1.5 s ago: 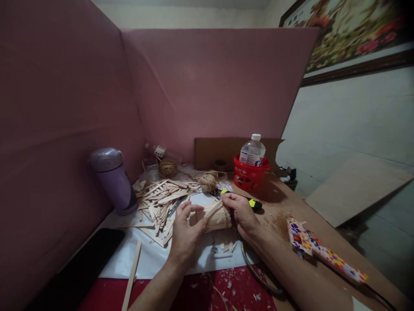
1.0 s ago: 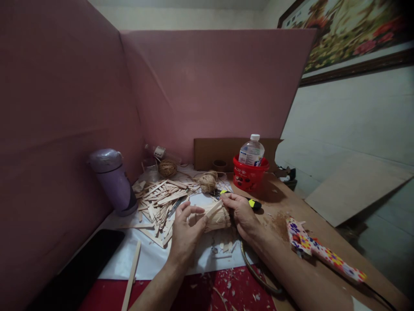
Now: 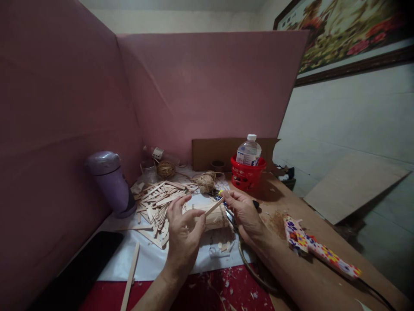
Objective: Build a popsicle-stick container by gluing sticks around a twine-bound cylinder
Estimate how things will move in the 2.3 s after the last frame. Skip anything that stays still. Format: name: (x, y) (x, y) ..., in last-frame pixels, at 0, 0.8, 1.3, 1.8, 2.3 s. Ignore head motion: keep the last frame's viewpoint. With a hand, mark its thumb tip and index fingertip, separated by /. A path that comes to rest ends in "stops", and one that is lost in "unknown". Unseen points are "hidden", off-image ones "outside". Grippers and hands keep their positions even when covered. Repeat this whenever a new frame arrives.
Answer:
wooden popsicle stick: (214, 207) (219, 202) (223, 210) (246, 267) (232, 271)
gold-handled scissors: (242, 244) (242, 244) (267, 248) (308, 255) (254, 264)
left hand: (202, 213)/(206, 215) (201, 214)/(202, 210) (203, 216)/(204, 216) (220, 246)/(215, 252) (225, 243)/(219, 251)
right hand: (222, 192)/(224, 198) (312, 218)/(307, 223) unknown

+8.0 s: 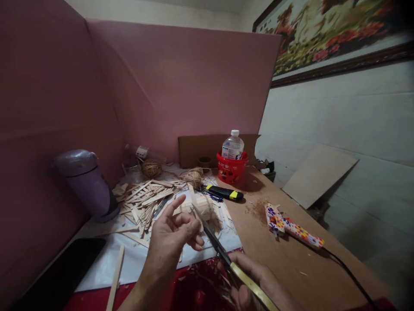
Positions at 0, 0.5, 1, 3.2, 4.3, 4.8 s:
wooden popsicle stick: (195, 206) (197, 203) (203, 203) (207, 205) (206, 199) (209, 203)
gold-handled scissors: (232, 266) (232, 268) (235, 266) (239, 265) (237, 256) (238, 262)
left hand: (204, 218)/(184, 196) (204, 217)/(185, 198) (209, 219)/(204, 236) stops
right hand: (238, 286)/(219, 278) (236, 292)/(218, 278) (233, 290)/(219, 273) (238, 280)/(218, 273) (228, 281)/(210, 255) (236, 277)/(211, 261)

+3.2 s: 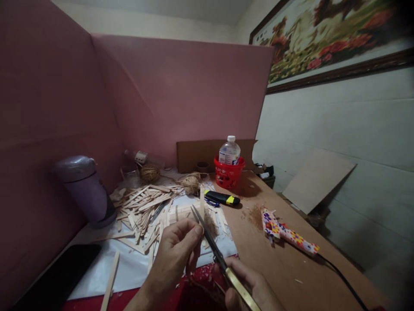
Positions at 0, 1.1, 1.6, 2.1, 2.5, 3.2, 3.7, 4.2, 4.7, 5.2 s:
popsicle-stick cylinder: (187, 215) (187, 215) (187, 215) (187, 215) (187, 215) (187, 215) (187, 215) (193, 217) (206, 230) (209, 248)
wooden popsicle stick: (202, 210) (201, 205) (203, 208) (199, 225) (193, 221) (208, 236) (187, 208) (192, 207) hidden hidden
gold-handled scissors: (228, 271) (225, 262) (225, 267) (236, 246) (241, 236) (237, 248) stops
left hand: (204, 223)/(200, 242) (203, 223)/(196, 241) (205, 226)/(198, 244) (202, 224)/(198, 240) (196, 222)/(194, 234) (212, 234)/(205, 248) (175, 210)/(173, 208) (187, 215)/(178, 206) (190, 220)/(191, 208) (194, 225)/(197, 218)
right hand: (229, 287)/(211, 280) (218, 287)/(204, 261) (226, 283)/(205, 268) unknown

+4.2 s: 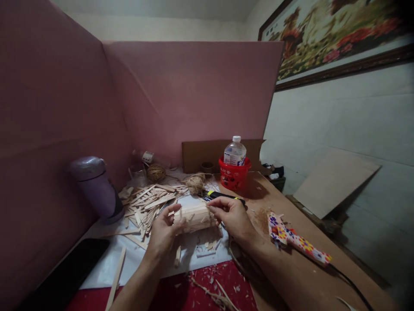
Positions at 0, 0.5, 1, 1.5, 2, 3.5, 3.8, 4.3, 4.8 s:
popsicle-stick cylinder: (195, 219) (206, 233) (209, 251) (210, 257) (211, 256) (203, 255) (201, 254) (199, 252) (197, 250)
left hand: (189, 216)/(181, 206) (192, 221)/(193, 209) (195, 226)/(200, 219) (198, 228)/(201, 221) (199, 229)/(202, 223) (197, 232)/(197, 220) (196, 231)/(196, 221) (195, 228)/(196, 220) (194, 227)/(193, 219)
right hand: (208, 206)/(206, 208) (208, 210)/(208, 211) (207, 228)/(204, 228) (207, 230)/(203, 232) (206, 231)/(201, 233) (203, 234)/(198, 233) (204, 234)/(201, 235) (203, 232)/(199, 235) (202, 230)/(194, 232)

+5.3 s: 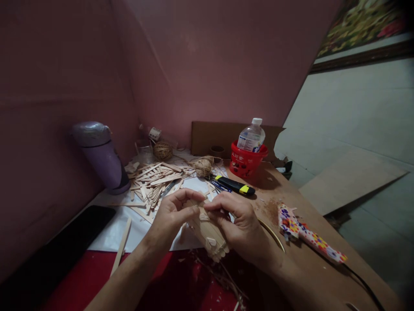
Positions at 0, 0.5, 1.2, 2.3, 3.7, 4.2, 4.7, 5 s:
popsicle-stick cylinder: (210, 233) (210, 234) (210, 232) (213, 228) (204, 220) stops
left hand: (202, 209)/(203, 200) (203, 209)/(204, 201) (201, 209)/(204, 200) (205, 206)/(199, 197) (206, 204)/(198, 196) (211, 208)/(202, 197) stops

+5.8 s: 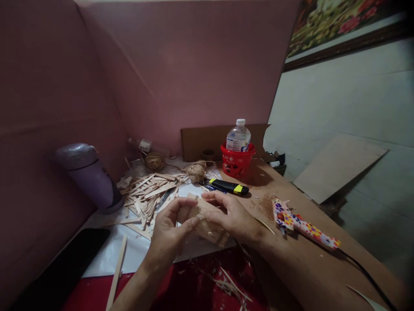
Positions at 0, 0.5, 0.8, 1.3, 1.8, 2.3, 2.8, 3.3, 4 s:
popsicle-stick cylinder: (206, 224) (209, 228) (205, 216) (205, 209) stops
left hand: (201, 217)/(194, 205) (201, 220)/(197, 206) (192, 213)/(193, 205) (196, 213)/(200, 219) (193, 212)/(198, 218) (191, 210)/(196, 213) (195, 213)/(202, 211) (192, 212)/(199, 215) (192, 211)/(198, 211)
right hand: (205, 214)/(201, 197) (205, 222)/(193, 211) (201, 211)/(195, 201) (198, 212)/(201, 190) (198, 210)/(198, 193) (200, 208)/(198, 195) (199, 209)/(198, 194) (200, 210)/(199, 194) (200, 206)/(199, 193)

